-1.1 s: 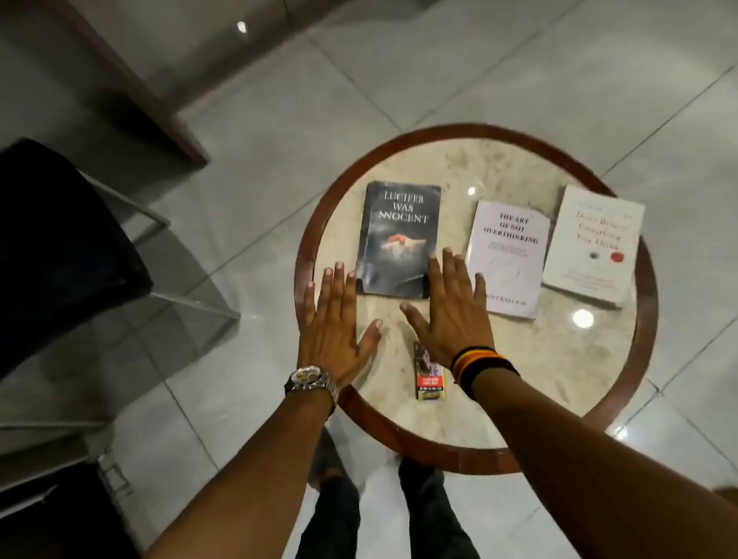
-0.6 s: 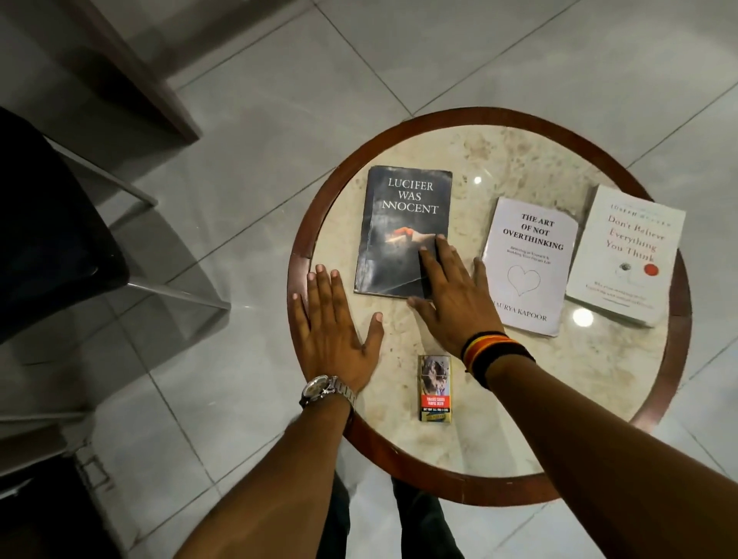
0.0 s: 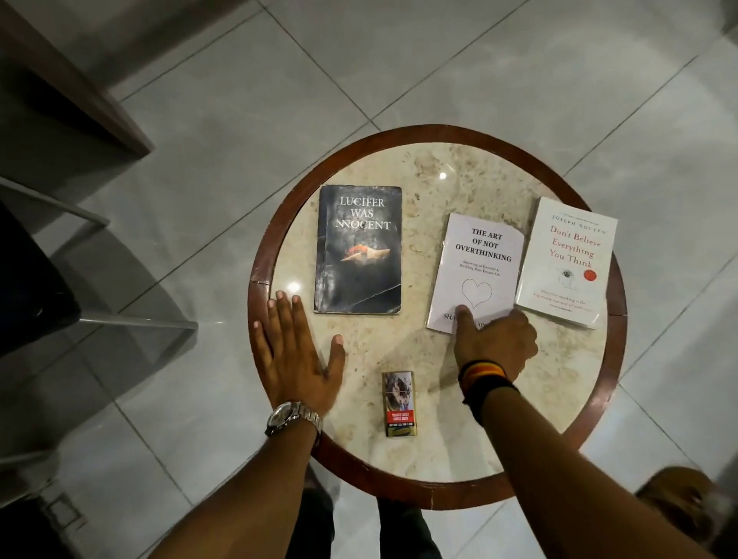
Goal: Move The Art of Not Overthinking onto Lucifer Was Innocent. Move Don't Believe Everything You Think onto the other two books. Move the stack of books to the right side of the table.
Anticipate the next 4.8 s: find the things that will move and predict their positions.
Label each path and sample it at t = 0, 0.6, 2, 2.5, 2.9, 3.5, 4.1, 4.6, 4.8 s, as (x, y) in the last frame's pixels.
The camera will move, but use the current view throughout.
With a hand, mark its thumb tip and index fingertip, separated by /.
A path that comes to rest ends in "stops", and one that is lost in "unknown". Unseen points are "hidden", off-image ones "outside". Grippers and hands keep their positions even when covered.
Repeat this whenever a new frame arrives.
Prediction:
black book Lucifer Was Innocent: (359, 249) (359, 249) (359, 249) (359, 249) (359, 249) (359, 249) (358, 252) (372, 173) (386, 197)
lavender book The Art of Not Overthinking: (475, 275) (474, 274) (359, 253) (359, 253) (359, 253) (359, 253) (359, 257) (370, 191) (383, 212)
white book Don't Believe Everything You Think: (566, 263) (566, 263) (566, 263) (560, 258) (532, 233) (363, 260) (368, 263) (373, 217) (378, 236)
left hand: (333, 335)/(290, 296) (332, 334)/(290, 297) (331, 334)/(291, 295) (329, 336)/(290, 295) (328, 333)/(288, 295) (335, 334)/(292, 295) (336, 247)/(315, 246) (332, 212)/(317, 185) (341, 229)/(324, 197)
right hand: (463, 307)/(513, 315) (452, 289)/(484, 303) (494, 269)/(500, 273) (544, 272)/(582, 275) (534, 243)/(538, 245) (391, 274)/(406, 274) (377, 254)/(386, 256) (396, 217)/(415, 192) (400, 236)/(418, 212)

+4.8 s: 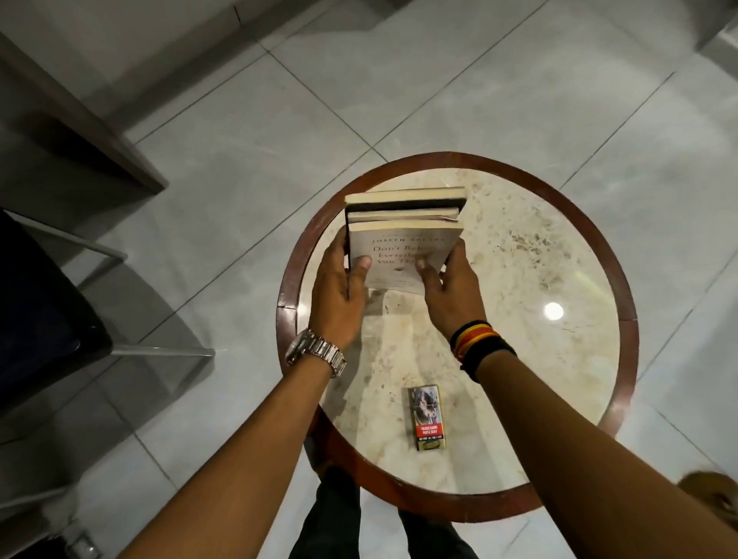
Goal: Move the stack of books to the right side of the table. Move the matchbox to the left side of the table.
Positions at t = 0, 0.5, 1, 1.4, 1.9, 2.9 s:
black book Lucifer Was Innocent: (405, 221) (403, 220) (495, 254) (540, 253) stops
white book Don't Believe Everything You Think: (400, 257) (401, 257) (508, 261) (552, 258) stops
small matchbox with red label: (427, 417) (427, 417) (427, 417) (427, 417) (427, 417) (339, 261)
left hand: (367, 253)/(348, 224) (370, 259)/(344, 234) (485, 251)/(479, 250) (523, 253)/(518, 243) (397, 320)/(373, 295) (350, 350)/(319, 316)
right hand: (421, 257)/(435, 233) (428, 258)/(434, 234) (533, 259)/(530, 257) (577, 255)/(570, 256) (524, 330)/(531, 314) (320, 276)/(352, 262)

